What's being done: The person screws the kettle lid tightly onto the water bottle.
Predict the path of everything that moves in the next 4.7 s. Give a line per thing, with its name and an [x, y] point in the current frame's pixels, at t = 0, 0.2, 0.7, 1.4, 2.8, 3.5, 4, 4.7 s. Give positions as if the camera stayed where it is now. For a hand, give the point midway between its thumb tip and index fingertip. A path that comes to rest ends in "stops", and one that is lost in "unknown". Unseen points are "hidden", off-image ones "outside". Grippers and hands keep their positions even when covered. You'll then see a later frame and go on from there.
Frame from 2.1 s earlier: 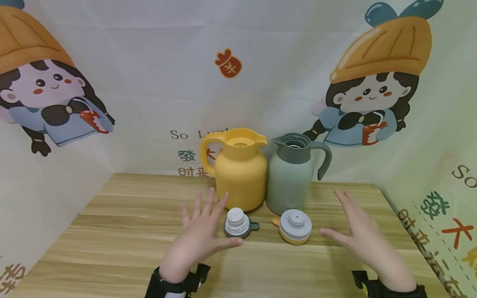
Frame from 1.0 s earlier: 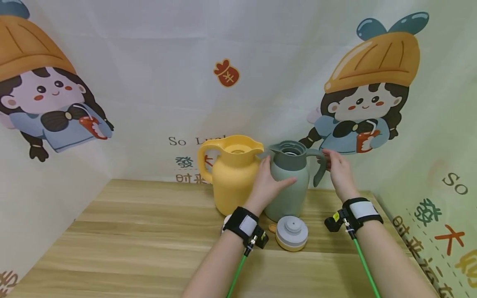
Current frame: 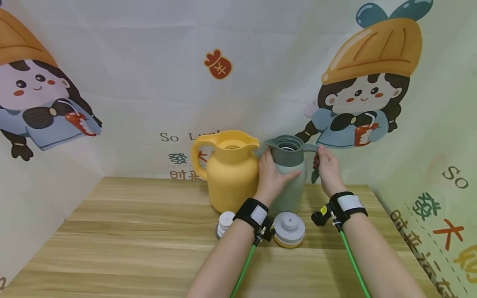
green thermos jug: [285, 177] [286, 177] [291, 166] [290, 164] [268, 237] [265, 256] stops
left hand: [276, 157] [277, 156] [283, 147] [282, 140] [263, 193] [259, 219] [256, 222] [254, 222]
right hand: [307, 151] [307, 151] [318, 142] [321, 142] [283, 228] [270, 261] [263, 265] [258, 267]

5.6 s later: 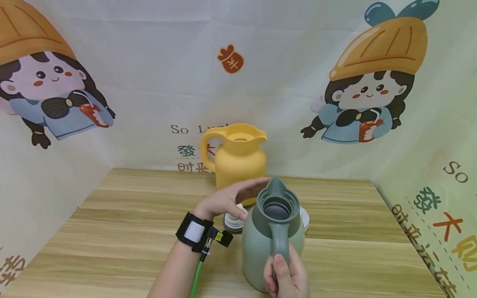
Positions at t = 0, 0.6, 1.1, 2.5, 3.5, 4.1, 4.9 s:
green lid with white stopper: [235, 221] [235, 221] [235, 221] [237, 217] [238, 212] [236, 207] [222, 194]
left hand: [254, 193] [225, 184] [225, 203] [233, 214] [235, 209] [230, 199] [215, 184]

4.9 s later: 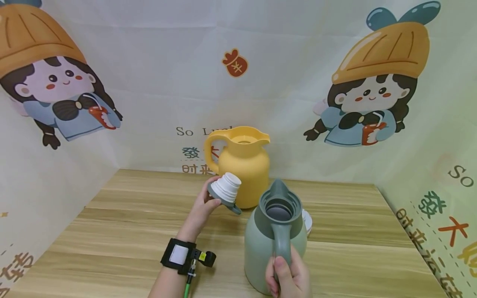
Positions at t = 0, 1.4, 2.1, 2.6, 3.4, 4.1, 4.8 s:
green lid with white stopper: [225, 190] [217, 176] [224, 160] [240, 156] [275, 167] [284, 188] [286, 198]
left hand: [218, 185] [206, 168] [215, 149] [233, 148] [273, 161] [282, 183] [283, 195]

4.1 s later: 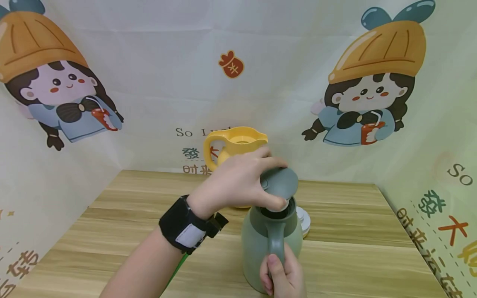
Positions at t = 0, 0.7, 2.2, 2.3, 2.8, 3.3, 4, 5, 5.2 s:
green lid with white stopper: [277, 186] [280, 197] [280, 201] stops
left hand: [277, 182] [278, 194] [277, 198] [276, 198] [275, 202] [274, 202] [288, 191] [283, 199] [283, 200]

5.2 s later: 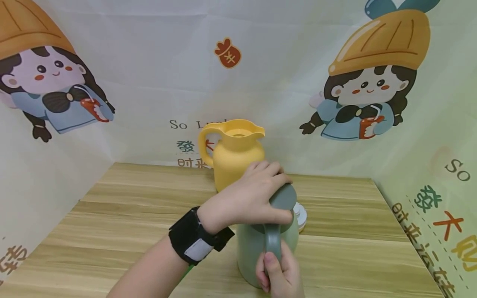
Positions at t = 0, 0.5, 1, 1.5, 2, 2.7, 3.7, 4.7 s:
left hand: [280, 196] [280, 198] [280, 200] [284, 181] [279, 179] [281, 186] [284, 193] [281, 192]

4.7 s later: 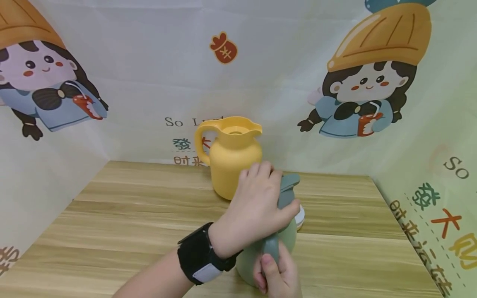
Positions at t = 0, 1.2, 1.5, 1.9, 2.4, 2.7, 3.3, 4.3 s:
green lid with white stopper: [280, 194] [277, 198] [277, 199] [277, 199] [284, 199] [285, 199] [282, 200] [275, 204]
left hand: [278, 191] [283, 197] [281, 199] [282, 199] [291, 193] [291, 193] [291, 200] [284, 210]

